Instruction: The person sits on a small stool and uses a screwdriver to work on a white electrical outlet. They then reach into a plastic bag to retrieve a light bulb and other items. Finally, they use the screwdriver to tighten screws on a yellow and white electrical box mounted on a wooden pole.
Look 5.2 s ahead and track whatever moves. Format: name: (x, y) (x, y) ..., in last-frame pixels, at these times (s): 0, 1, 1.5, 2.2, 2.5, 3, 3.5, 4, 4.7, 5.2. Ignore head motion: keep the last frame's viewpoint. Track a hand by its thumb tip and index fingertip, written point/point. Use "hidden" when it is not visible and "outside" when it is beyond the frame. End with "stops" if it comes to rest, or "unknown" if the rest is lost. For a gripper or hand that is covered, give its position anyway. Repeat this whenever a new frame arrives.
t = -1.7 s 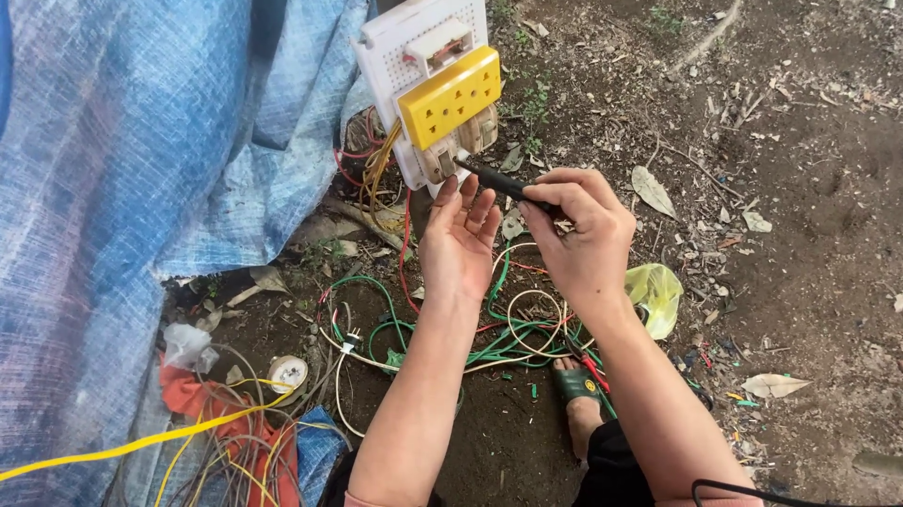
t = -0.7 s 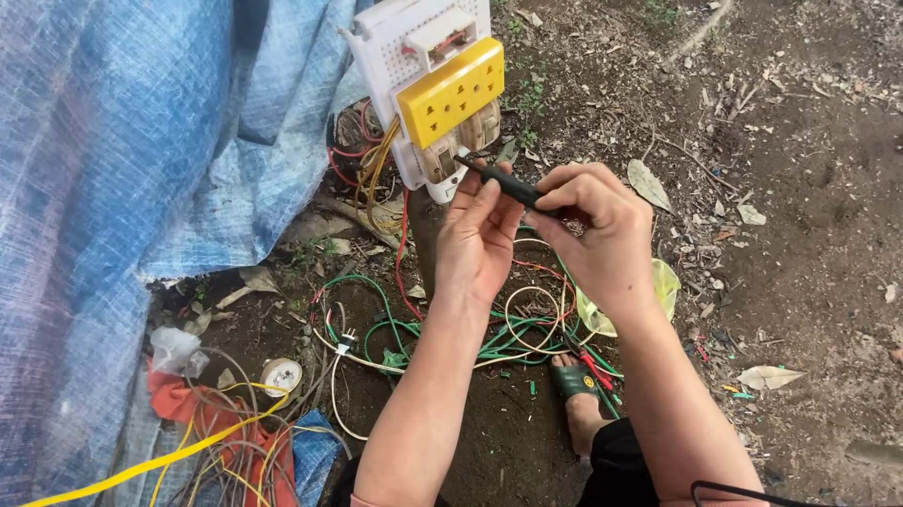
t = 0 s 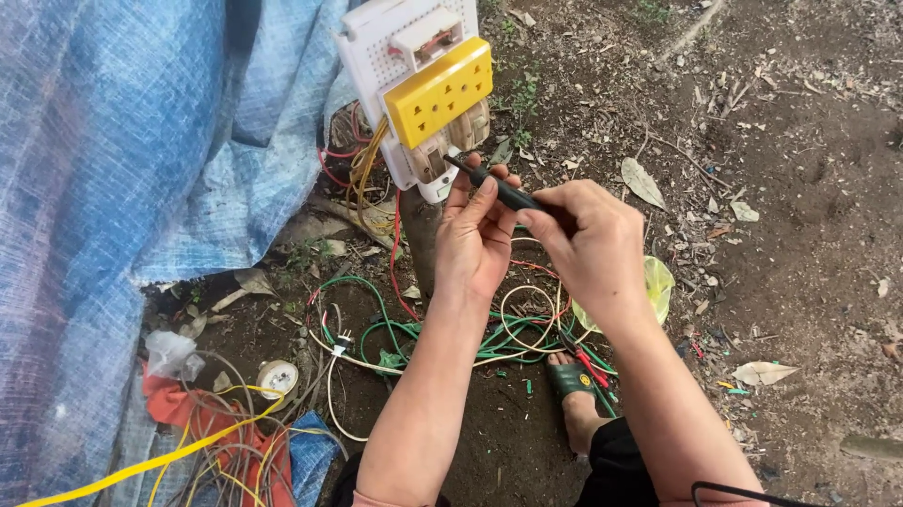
black-handled screwdriver: (505, 193) (501, 195) (503, 199) (486, 204) (476, 204) (469, 201) (509, 191) (502, 194) stops
left hand: (489, 183)/(475, 158) (482, 180)/(477, 153) (490, 189)/(481, 161) (467, 192)/(466, 169) (453, 189)/(454, 166) (446, 190)/(441, 175) (467, 194)/(465, 182) (459, 197)/(454, 183) (453, 194)/(449, 179) (479, 189)/(476, 173)
right hand: (525, 214)/(536, 200) (518, 220)/(528, 200) (530, 227)/(532, 206) (505, 226)/(507, 210) (490, 229)/(497, 205) (486, 235)/(486, 211) (529, 210)/(529, 192) (518, 208)/(520, 194) (520, 207)/(523, 197) (510, 216)/(514, 195)

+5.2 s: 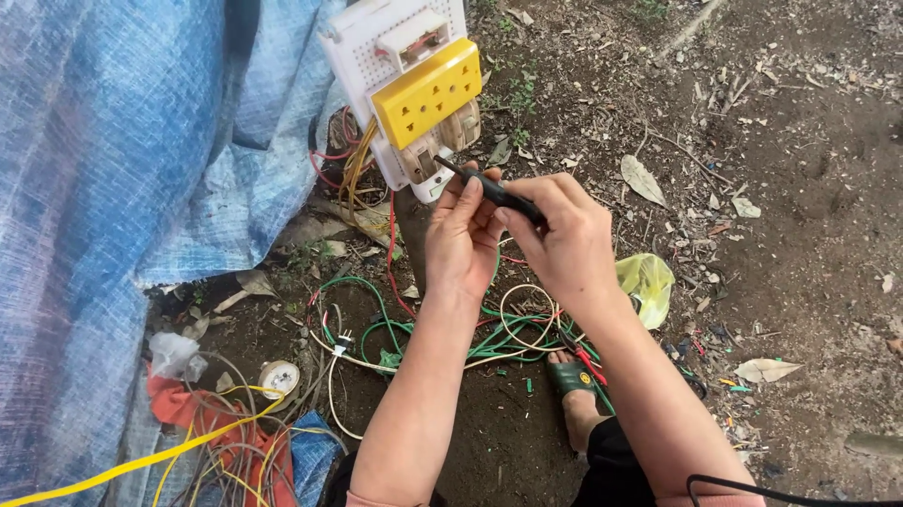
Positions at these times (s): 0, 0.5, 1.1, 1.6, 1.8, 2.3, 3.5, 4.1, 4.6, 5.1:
black-handled screwdriver: (492, 190) (490, 190) (493, 191) (491, 189) (492, 189) (491, 188) (494, 194) (495, 195) (558, 190) (561, 219)
left hand: (477, 183)/(473, 168) (469, 180)/(470, 162) (472, 182)/(472, 160) (475, 179)/(475, 156) (474, 180)/(474, 157) (472, 179)/(475, 157) (475, 181)/(478, 159) (478, 181)/(480, 158) (377, 174)/(359, 160) (372, 297)/(361, 264)
right hand: (507, 209)/(511, 188) (507, 213)/(511, 187) (509, 216)/(521, 195) (510, 215)/(516, 195) (511, 210)/(519, 193) (511, 213)/(516, 197) (505, 218)/(510, 191) (521, 212)/(524, 197) (581, 191)/(585, 168) (583, 200)/(586, 188)

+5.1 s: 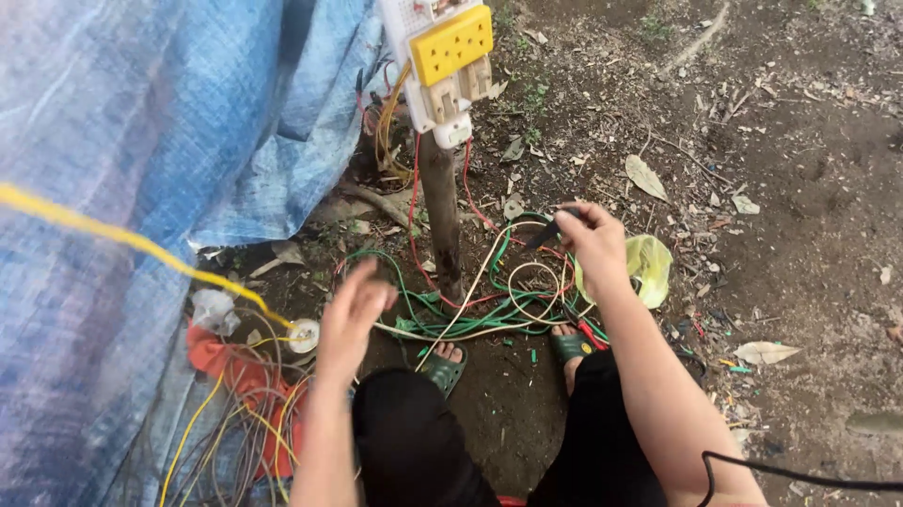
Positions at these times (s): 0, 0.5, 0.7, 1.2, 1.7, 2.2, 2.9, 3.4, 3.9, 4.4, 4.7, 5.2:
black-handled screwdriver: (545, 234) (558, 194) (557, 192) (533, 260) (534, 258) (529, 176) (516, 175) (509, 173) (512, 180) (502, 177) (498, 174) (494, 177)
left hand: (379, 293)/(372, 267) (338, 393)/(349, 374) (352, 410)/(352, 368) (438, 399)/(426, 372) (440, 358)/(434, 337) (449, 184)/(425, 159) (457, 166)/(410, 141) (459, 164)/(430, 142) (451, 163)/(425, 138) stops
right hand: (562, 217)/(566, 208) (592, 182)/(587, 182) (589, 173)/(582, 176) (563, 243)/(549, 249) (563, 249)/(560, 253) (554, 186)/(553, 180) (542, 187)/(542, 181) (532, 186)/(534, 179) (544, 196)/(546, 189) (529, 191)/(532, 184) (522, 189)/(526, 181) (509, 196)/(513, 188)

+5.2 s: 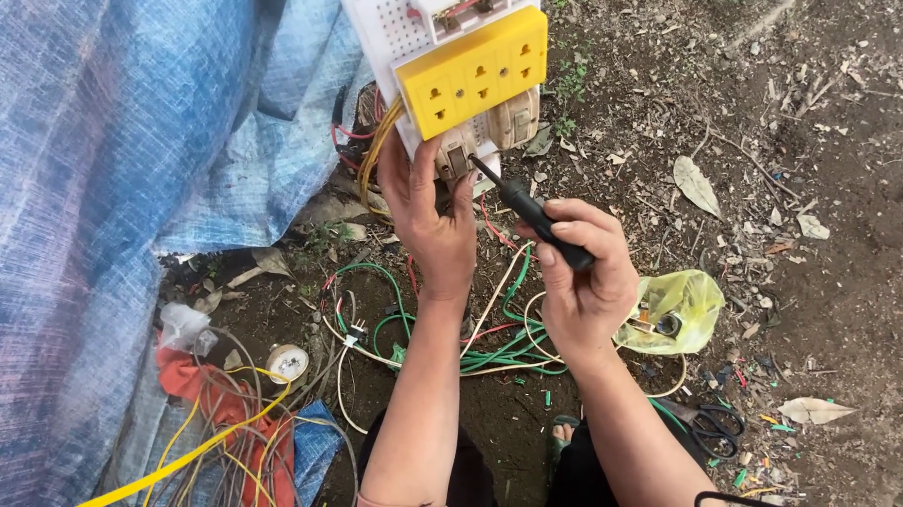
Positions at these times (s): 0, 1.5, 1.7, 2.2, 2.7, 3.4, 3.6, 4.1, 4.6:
black-handled screwdriver: (531, 211) (532, 211) (534, 206) (531, 212) (528, 217) (529, 211) (530, 221) (510, 222) (513, 221)
right hand: (551, 244)/(558, 230) (538, 242)/(573, 215) (536, 231)/(559, 209) (526, 232)/(549, 204) (528, 240)/(545, 207) (530, 235)/(554, 219) (539, 237)/(559, 221) (513, 244)/(536, 224) (515, 247)/(543, 223)

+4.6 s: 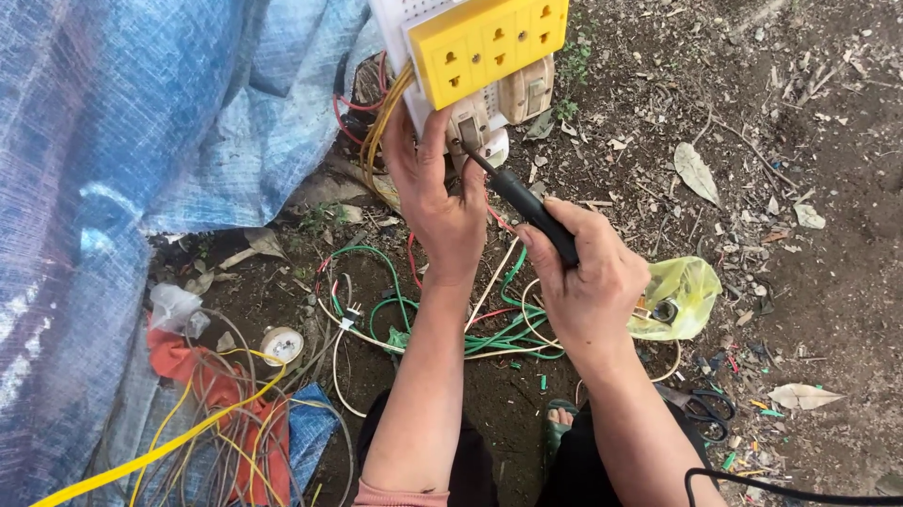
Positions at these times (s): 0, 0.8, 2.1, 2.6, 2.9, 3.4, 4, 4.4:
black-handled screwdriver: (523, 203) (504, 207) (505, 208) (513, 210) (518, 205) stops
left hand: (463, 151)/(442, 110) (471, 152)/(445, 110) (437, 165)/(395, 147) (472, 147)/(389, 124) (474, 149)/(410, 111) stops
right hand: (525, 229)/(555, 205) (516, 247)/(517, 217) (523, 240)/(537, 229) (520, 240)/(547, 232) (528, 244)/(531, 226) (526, 249)/(555, 228) (533, 251)/(563, 212) (523, 255)/(558, 216)

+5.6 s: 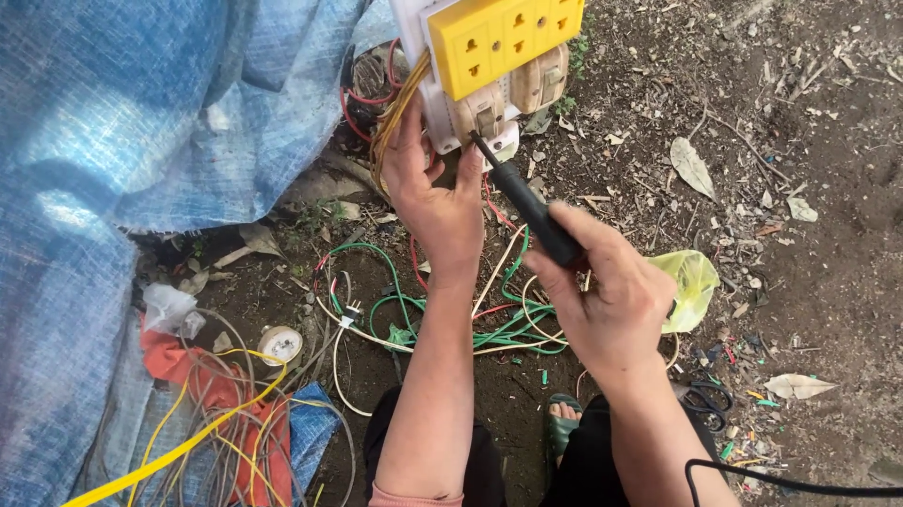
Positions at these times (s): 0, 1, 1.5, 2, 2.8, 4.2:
black-handled screwdriver: (526, 201) (514, 205) (545, 199) (549, 187) (559, 185) (552, 179)
right hand: (528, 254)/(561, 212) (506, 268)/(544, 232) (553, 243)/(589, 222) (562, 232)/(593, 215) (572, 221)/(604, 205) (562, 210)/(585, 184)

